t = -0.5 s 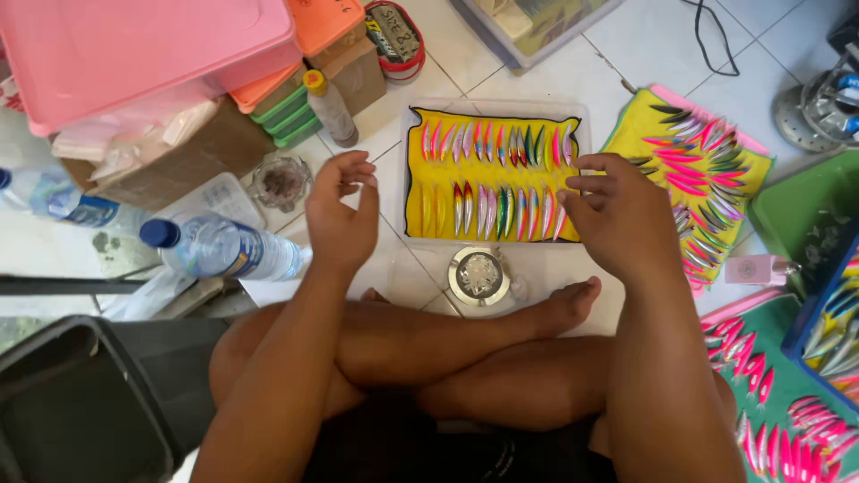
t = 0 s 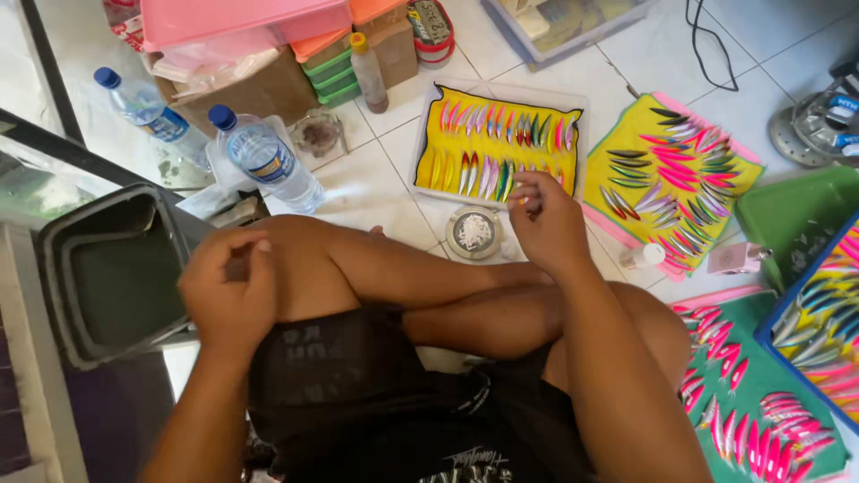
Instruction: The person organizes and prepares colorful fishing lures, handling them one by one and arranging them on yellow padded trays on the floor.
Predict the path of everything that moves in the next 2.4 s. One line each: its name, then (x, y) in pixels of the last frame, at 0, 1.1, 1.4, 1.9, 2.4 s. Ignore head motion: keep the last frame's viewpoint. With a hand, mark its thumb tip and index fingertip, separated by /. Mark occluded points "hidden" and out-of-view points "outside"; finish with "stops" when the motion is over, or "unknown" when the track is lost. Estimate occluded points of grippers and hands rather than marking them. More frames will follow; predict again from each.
pink and silver fishing lure: (444, 115) (444, 115) (444, 115) (444, 115) (420, 157)
left hand: (260, 236)/(264, 238) (287, 264)/(286, 245) (360, 258)/(358, 254) (397, 202)/(392, 186) (409, 197)/(390, 188)
right hand: (516, 206)/(515, 180) (473, 279)/(459, 273) (429, 322)/(414, 313) (405, 351)/(385, 353) (402, 383)/(352, 385)

